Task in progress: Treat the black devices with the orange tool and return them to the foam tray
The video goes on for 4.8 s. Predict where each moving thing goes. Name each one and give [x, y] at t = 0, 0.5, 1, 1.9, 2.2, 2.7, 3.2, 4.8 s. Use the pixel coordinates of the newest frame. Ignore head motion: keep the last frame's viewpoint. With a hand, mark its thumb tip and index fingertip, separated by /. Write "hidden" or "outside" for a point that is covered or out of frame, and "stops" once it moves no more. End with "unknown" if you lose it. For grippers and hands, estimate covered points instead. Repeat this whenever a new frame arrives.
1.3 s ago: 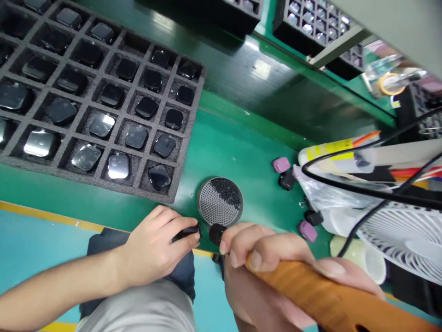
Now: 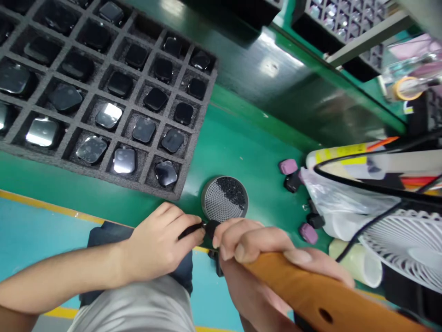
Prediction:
orange electric screwdriver: [304, 290] [351, 275] [330, 293] [320, 291] [317, 291] [354, 279] [350, 277] hidden
left hand: [195, 240]/[202, 232] [185, 243]/[208, 230] [196, 244]/[205, 230] [199, 242]/[206, 228] [197, 241]/[205, 228] [194, 245]/[206, 230] [193, 239]/[206, 230] [189, 240]/[205, 229]
right hand: outside/[305, 264] outside/[328, 241] outside/[343, 273] unknown

